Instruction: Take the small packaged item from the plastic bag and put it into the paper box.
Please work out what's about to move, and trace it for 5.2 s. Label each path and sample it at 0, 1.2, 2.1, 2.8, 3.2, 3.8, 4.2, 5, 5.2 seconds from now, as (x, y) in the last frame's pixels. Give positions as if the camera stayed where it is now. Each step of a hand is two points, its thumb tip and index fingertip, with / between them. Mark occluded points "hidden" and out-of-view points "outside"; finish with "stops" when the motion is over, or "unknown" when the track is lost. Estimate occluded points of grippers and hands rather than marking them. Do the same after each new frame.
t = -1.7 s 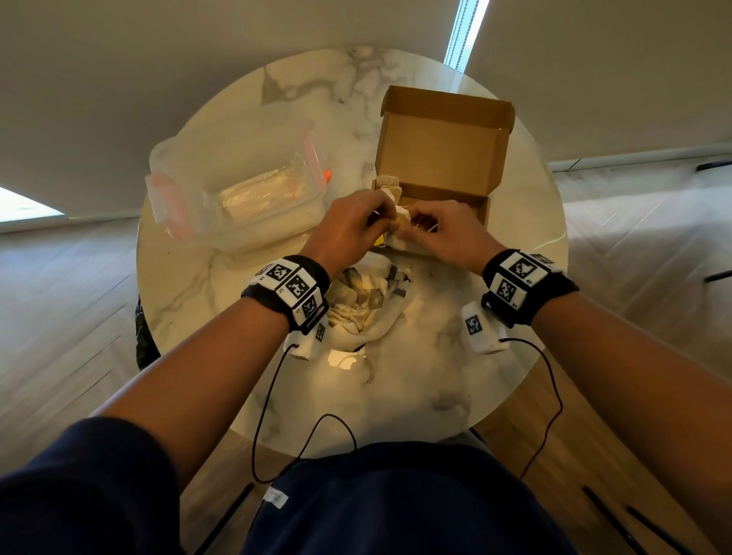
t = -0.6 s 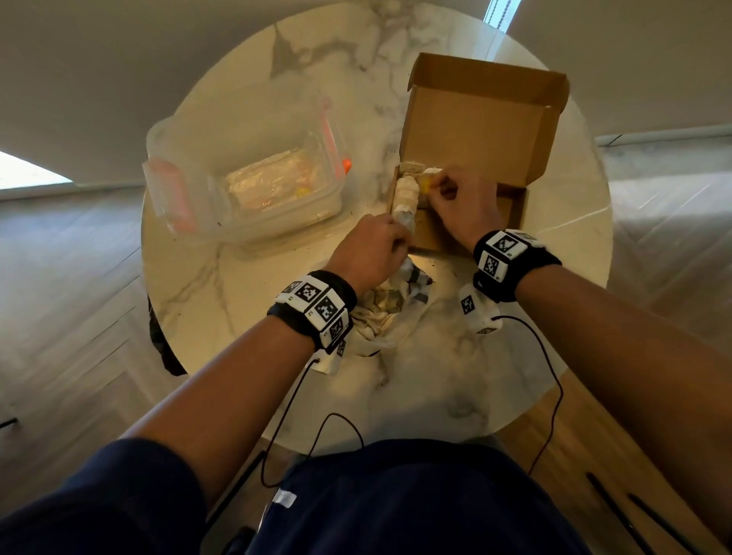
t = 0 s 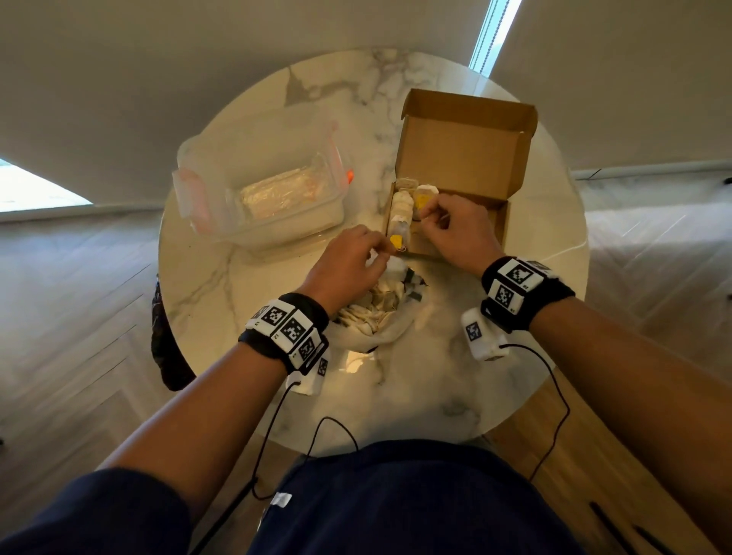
tea bag with red and white tag: hidden (378, 299) (381, 300) (421, 232) (425, 211) (431, 220) (426, 249) (417, 239) (432, 213)
left hand: (388, 255)/(394, 252) (371, 293)/(371, 289) (364, 289)/(369, 279) (389, 244)/(393, 239) (415, 267)/(416, 263) (409, 288)/(409, 283) (399, 239)/(396, 231) (417, 232)/(411, 224) (410, 237)/(410, 231)
right hand: (429, 217)/(422, 217) (384, 310)/(379, 285) (388, 298)/(392, 297) (422, 232)/(429, 233) (426, 210)/(430, 209) (435, 217)/(435, 212) (430, 249)/(433, 249) (420, 234)/(421, 236) (433, 209)/(433, 214)

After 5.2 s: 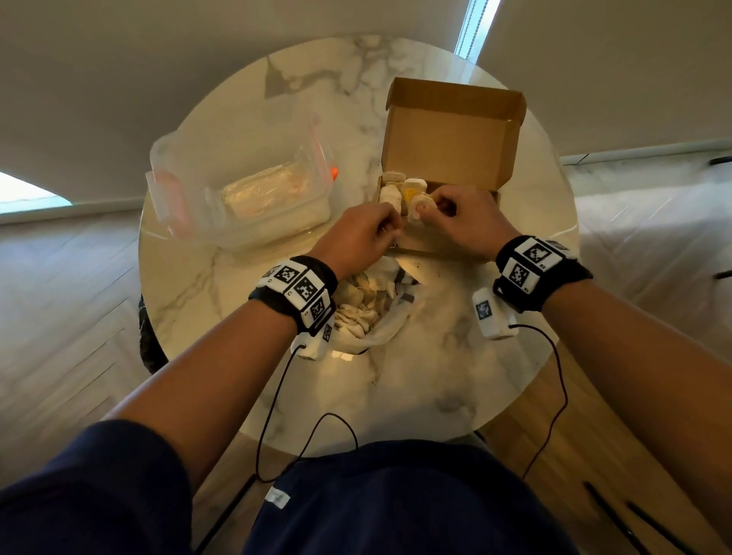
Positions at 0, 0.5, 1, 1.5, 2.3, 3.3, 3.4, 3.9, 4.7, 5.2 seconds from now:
left hand: (399, 232)/(399, 227) (394, 247)/(399, 244) (396, 246)/(400, 244) (373, 258)/(376, 255) (347, 304)/(348, 304) (359, 292)/(358, 286) (355, 294)/(359, 289) (350, 314)/(346, 314) (349, 307)/(353, 297) (368, 294)/(369, 274)
right hand: (422, 203)/(422, 208) (416, 202)/(420, 194) (414, 212)/(418, 204) (407, 235)/(409, 229) (385, 303)/(375, 299) (378, 292)/(365, 284) (373, 289)/(369, 285) (380, 285)/(383, 283) (384, 281)/(386, 278) (377, 292)/(374, 287)

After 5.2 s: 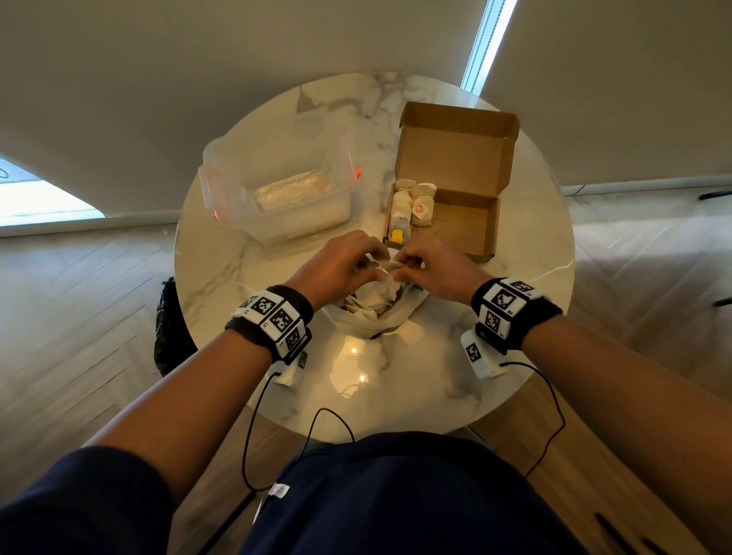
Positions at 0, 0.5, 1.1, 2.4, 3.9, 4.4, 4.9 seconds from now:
cream tea bag: (388, 272) (395, 270) (433, 197) (423, 194) (422, 218) stops
left hand: (386, 274)/(387, 257) (388, 266)/(389, 257) (395, 236)/(399, 232) (393, 238)/(399, 238) (366, 284)/(370, 277) (358, 293)/(368, 288) (381, 282)/(385, 276)
right hand: (393, 275)/(391, 271) (390, 283)/(393, 276) (428, 204)/(431, 206) (427, 210)/(428, 205) (396, 269)/(394, 268) (400, 266)/(400, 265) (398, 261)/(398, 261)

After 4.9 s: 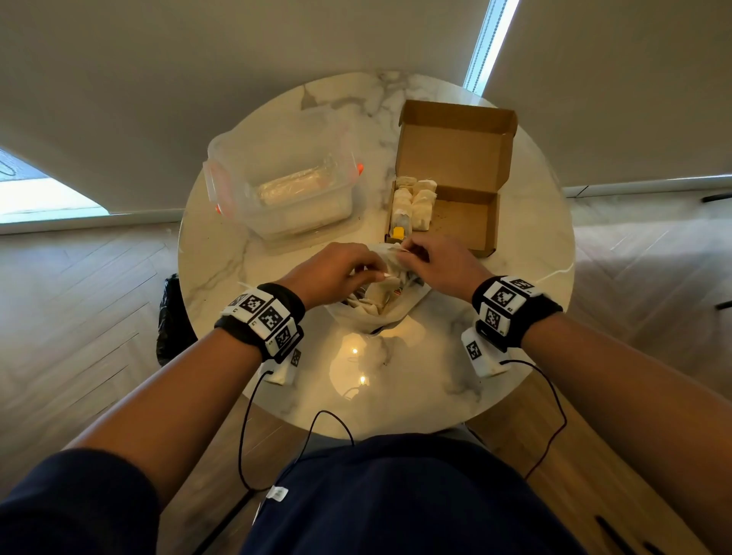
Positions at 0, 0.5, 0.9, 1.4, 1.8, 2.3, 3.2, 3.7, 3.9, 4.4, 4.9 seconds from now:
cream tea bag: (393, 261) (386, 267) (393, 253) (430, 195) (422, 211) (420, 213) (421, 219) stops
left hand: (381, 276)/(386, 271) (382, 257)/(382, 250) (392, 236)/(392, 233) (402, 227)/(401, 224) (403, 235)/(409, 236) (403, 240)/(409, 238) (371, 287)/(368, 287) (368, 268)/(372, 260) (376, 281)/(380, 257) (377, 269)/(375, 275) (365, 309)/(373, 298)
right hand: (399, 256)/(398, 256) (394, 260)/(387, 257) (395, 250)/(400, 257) (431, 198)/(433, 207) (426, 219)/(430, 216) (417, 234)/(423, 215) (402, 266)/(394, 265) (391, 279)/(397, 265) (392, 270)/(394, 264) (392, 262)/(389, 260) (395, 258)/(396, 256)

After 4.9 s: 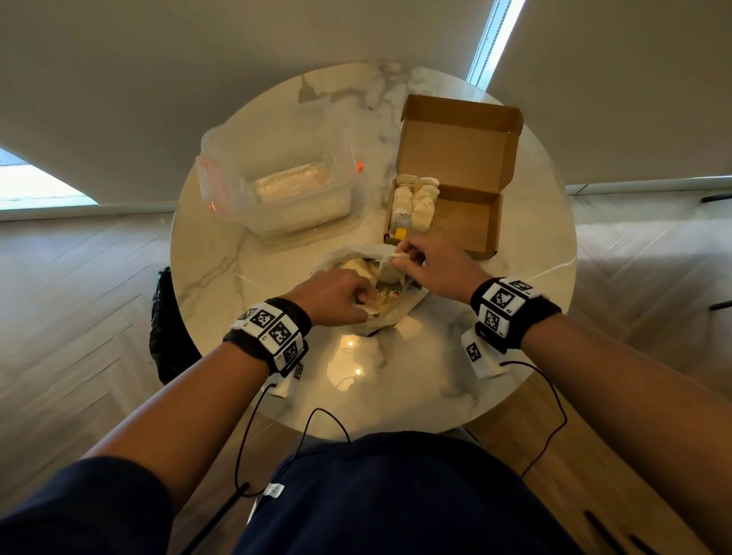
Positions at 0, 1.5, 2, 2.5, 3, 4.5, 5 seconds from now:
cream tea bag: (391, 268) (400, 247) (428, 213) (421, 221) (420, 222) (420, 230) (420, 230)
left hand: (363, 312)/(371, 300) (401, 234)/(397, 232) (405, 231)/(407, 229) (402, 236)/(405, 237) (416, 240)/(417, 240) (365, 311)/(367, 304) (367, 295)/(369, 291)
right hand: (394, 260)/(395, 259) (404, 245)/(409, 247) (435, 214)/(439, 218) (424, 230)/(435, 222) (425, 238)/(426, 231) (400, 276)/(391, 276) (393, 294)/(383, 284)

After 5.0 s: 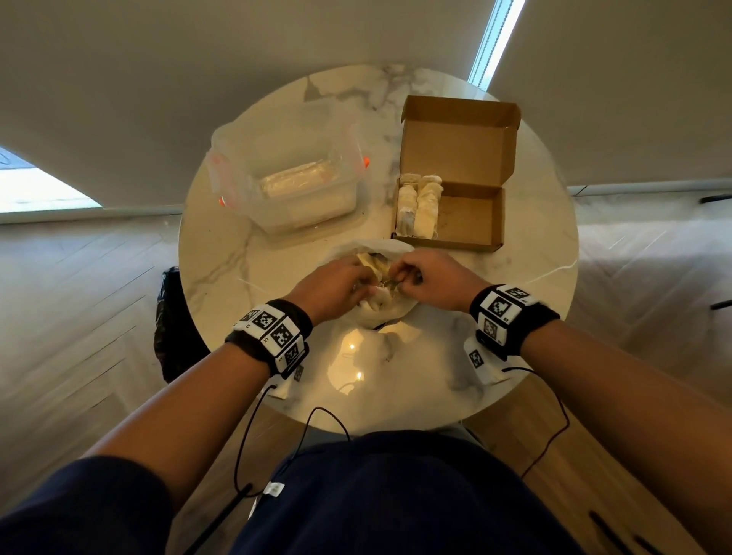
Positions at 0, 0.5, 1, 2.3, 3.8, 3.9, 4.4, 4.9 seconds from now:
cream tea bag: hidden (385, 282) (388, 269) (407, 263) (402, 254) (404, 248) (408, 245) (424, 237)
left hand: (373, 288)/(375, 285) (362, 285)/(377, 280) (387, 266)/(384, 262) (378, 298)/(391, 288) (396, 243)/(398, 240) (390, 249)/(396, 243) (403, 284)/(401, 268) (386, 274)/(390, 269)
right hand: (399, 287)/(389, 277) (393, 274)/(393, 268) (389, 275)/(394, 269) (411, 263)/(416, 262) (403, 251)/(404, 254) (408, 245)/(413, 253) (416, 239)/(421, 245) (429, 234)/(438, 245)

